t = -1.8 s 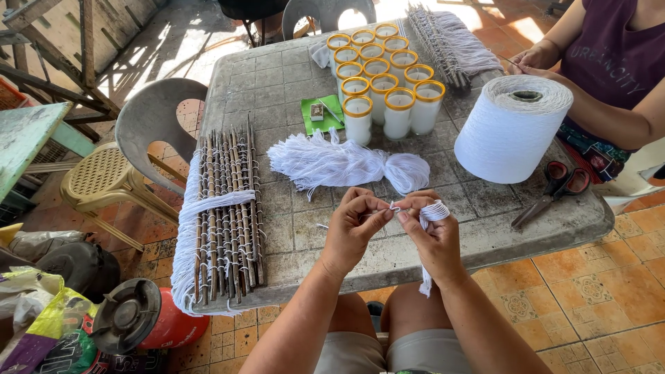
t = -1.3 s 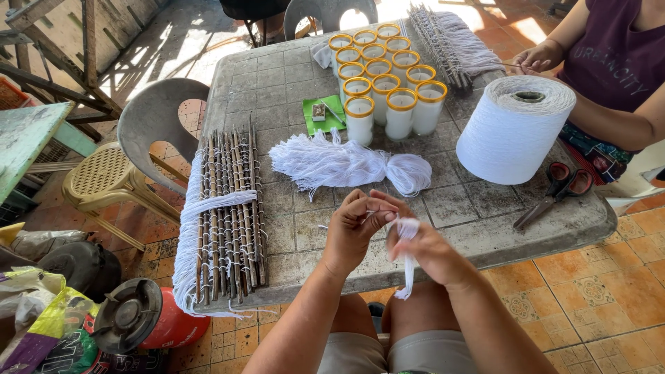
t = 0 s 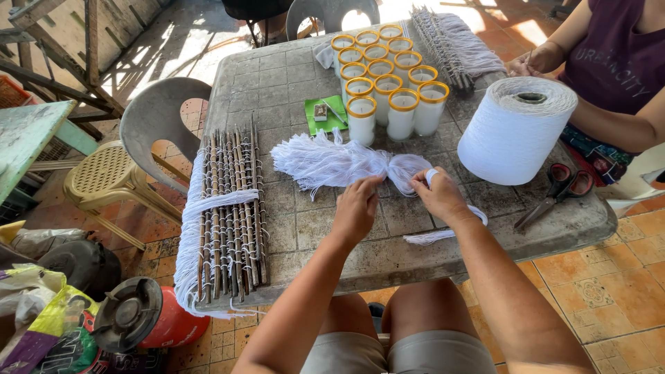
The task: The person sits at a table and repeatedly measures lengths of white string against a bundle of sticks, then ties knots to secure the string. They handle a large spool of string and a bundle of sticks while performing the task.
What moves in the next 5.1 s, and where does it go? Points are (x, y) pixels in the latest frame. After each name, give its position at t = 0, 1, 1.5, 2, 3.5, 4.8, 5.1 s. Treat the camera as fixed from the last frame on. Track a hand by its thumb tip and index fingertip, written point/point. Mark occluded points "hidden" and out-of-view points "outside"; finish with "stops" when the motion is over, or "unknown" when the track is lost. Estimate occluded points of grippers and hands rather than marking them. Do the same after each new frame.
small bunch of knotted white strings: (476, 214) (460, 229) (500, 238) (516, 266) (490, 261) (448, 233) (415, 292)
single white string: hidden (417, 184) (456, 197) (473, 207) (389, 223) (358, 241) (315, 241)
left hand: (377, 196)/(382, 180) (383, 193)/(389, 165) (378, 181)/(384, 160) (371, 177)/(381, 160) (292, 225)/(291, 225) (295, 225)/(298, 219) (369, 232)/(371, 213)
right hand: (413, 181)/(414, 182) (444, 187)/(438, 189) (512, 212)/(510, 218) (568, 239)/(562, 236) (460, 213)/(465, 222) (417, 237)/(421, 198) (394, 235)/(403, 196)

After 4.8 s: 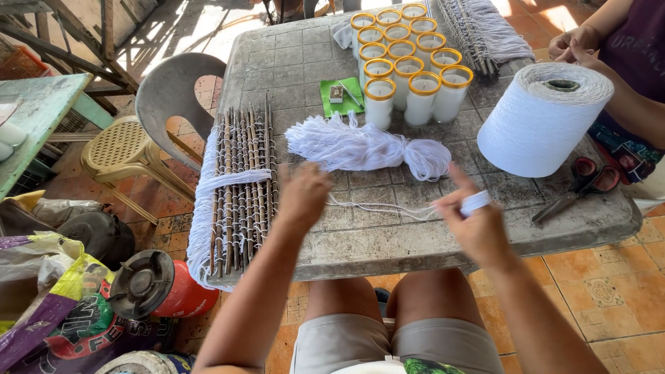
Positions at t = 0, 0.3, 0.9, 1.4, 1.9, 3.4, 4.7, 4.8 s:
small bunch of knotted white strings: (475, 204) (439, 256) (450, 257) (418, 257) (432, 251) (559, 212) (599, 271) (602, 275)
single white string: (382, 208) (343, 204) (347, 208) (349, 211) (343, 209) (511, 206) hidden hidden
left hand: (318, 192)/(321, 187) (395, 199)/(397, 181) (416, 208)/(416, 200) (425, 229)/(426, 221) (409, 203)/(411, 201) (403, 212)/(405, 198) (407, 190)/(419, 164) (443, 202)/(449, 177)
right hand: (442, 207)/(450, 168) (421, 203)/(434, 161) (425, 204)/(443, 166) (419, 214)/(422, 224) (425, 201)/(424, 204) outside unknown

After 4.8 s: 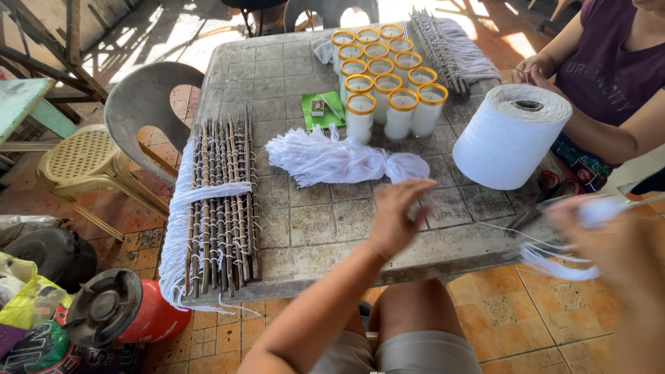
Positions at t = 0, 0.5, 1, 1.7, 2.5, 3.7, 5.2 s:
small bunch of knotted white strings: (572, 270) (456, 251) (473, 254) (472, 254) (464, 208) (404, 264) (411, 256)
single white string: (525, 235) (399, 214) (382, 217) (389, 215) (381, 221) (322, 217) (330, 228)
left hand: (427, 205)/(433, 181) (347, 218)/(351, 217) (289, 207)/(286, 205) (302, 223)/(299, 219) (336, 200)/(340, 191) (391, 207)/(389, 202) (410, 220)/(411, 216)
right hand: (564, 213)/(560, 212) (454, 200)/(457, 208) (458, 202)/(462, 204) (465, 200)/(467, 199) (423, 208)/(438, 182) (401, 212)/(398, 215) (408, 253)/(410, 233)

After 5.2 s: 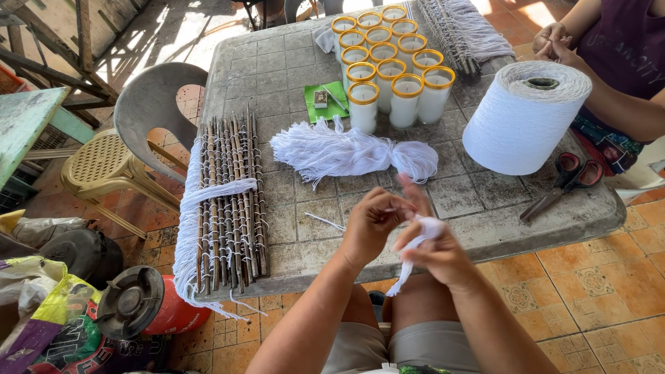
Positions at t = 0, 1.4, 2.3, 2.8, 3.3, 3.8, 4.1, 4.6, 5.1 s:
small bunch of knotted white strings: (412, 249) (490, 232) (494, 233) (508, 246) (660, 307) (491, 244) (497, 238) (495, 248) (496, 250)
single white string: hidden hidden hidden (419, 176) (595, 259) (458, 214) (419, 192) (407, 198) (402, 196)
left hand: (412, 212)/(413, 208) (401, 182)/(398, 181) (394, 177)/(396, 159) (398, 178)/(395, 156) (393, 174)/(392, 159) (448, 211)/(452, 209) (354, 201)/(355, 203) (325, 189)/(323, 187) (322, 192)/(320, 191)
right hand: (408, 246)/(411, 226) (412, 188)/(415, 185) (415, 179)/(416, 180) (441, 188)/(440, 184) outside (471, 203)/(471, 207) (483, 179)/(483, 182) (489, 182)/(488, 186) (483, 187)/(481, 184)

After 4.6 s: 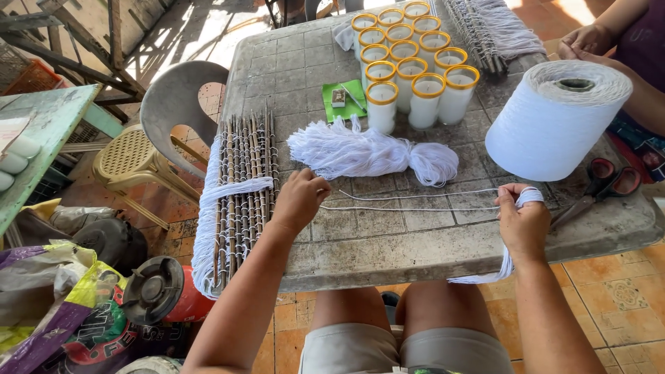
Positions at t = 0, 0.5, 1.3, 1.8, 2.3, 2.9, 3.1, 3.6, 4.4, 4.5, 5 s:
small bunch of knotted white strings: (507, 260) (507, 262) (509, 265) (523, 250) (460, 217) (438, 263) (418, 269) (435, 273) (433, 267) (427, 262) (587, 206)
single white string: (414, 203) (409, 201) (403, 204) (423, 200) (390, 220) (343, 216) (352, 218) (344, 213) (348, 219) (349, 220) hidden
left hand: (329, 191)/(328, 189) (327, 194)/(324, 193) (315, 210)/(314, 203) (316, 208)/(317, 202) (395, 198)/(408, 181) (423, 219)/(421, 216) (432, 242)/(432, 238) (417, 225)/(417, 222) (432, 224)/(431, 219) (434, 222)/(433, 217) (418, 187)/(418, 186)
right hand: (503, 189)/(502, 193) (496, 193)/(495, 191) (486, 197)/(484, 194) (518, 194)/(536, 171) (415, 219)/(432, 185) (433, 215)/(428, 210) (421, 230)/(411, 230) (427, 223)/(424, 224) (430, 256)/(428, 256) (425, 264)/(422, 263) (551, 184)/(552, 187)

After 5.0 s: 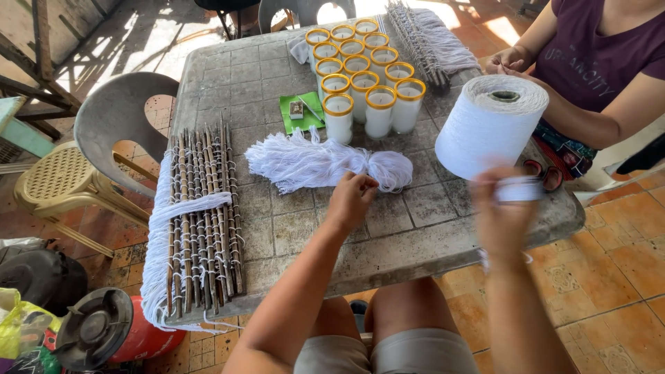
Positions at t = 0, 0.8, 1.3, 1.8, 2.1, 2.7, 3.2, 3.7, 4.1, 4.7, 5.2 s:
small bunch of knotted white strings: (514, 193) (455, 236) (453, 225) (546, 229) (441, 252) (460, 250) (458, 252) (479, 238) (423, 211) (388, 259) (369, 260)
single white string: hidden hidden (414, 191) (456, 213) (419, 208) (368, 217) (366, 218) (384, 206) (352, 224) (349, 238) (290, 221)
left hand: (375, 189)/(376, 187) (366, 189)/(373, 181) (357, 197)/(362, 155) (382, 183)/(383, 164) (404, 213)/(412, 202) (271, 209)/(270, 208) (284, 227)/(282, 224) (286, 227)/(283, 223) (319, 204)/(320, 194) (360, 216)/(359, 215) (353, 205)/(353, 206)
right hand: (486, 177)/(486, 179) (384, 191)/(386, 188) (456, 208)/(454, 213) (517, 232)/(519, 236) (432, 199)/(431, 200) (441, 199)/(443, 204) (439, 201)/(441, 206) (475, 192)/(483, 168) (392, 215)/(401, 180) (370, 214)/(376, 189) (365, 214)/(362, 212)

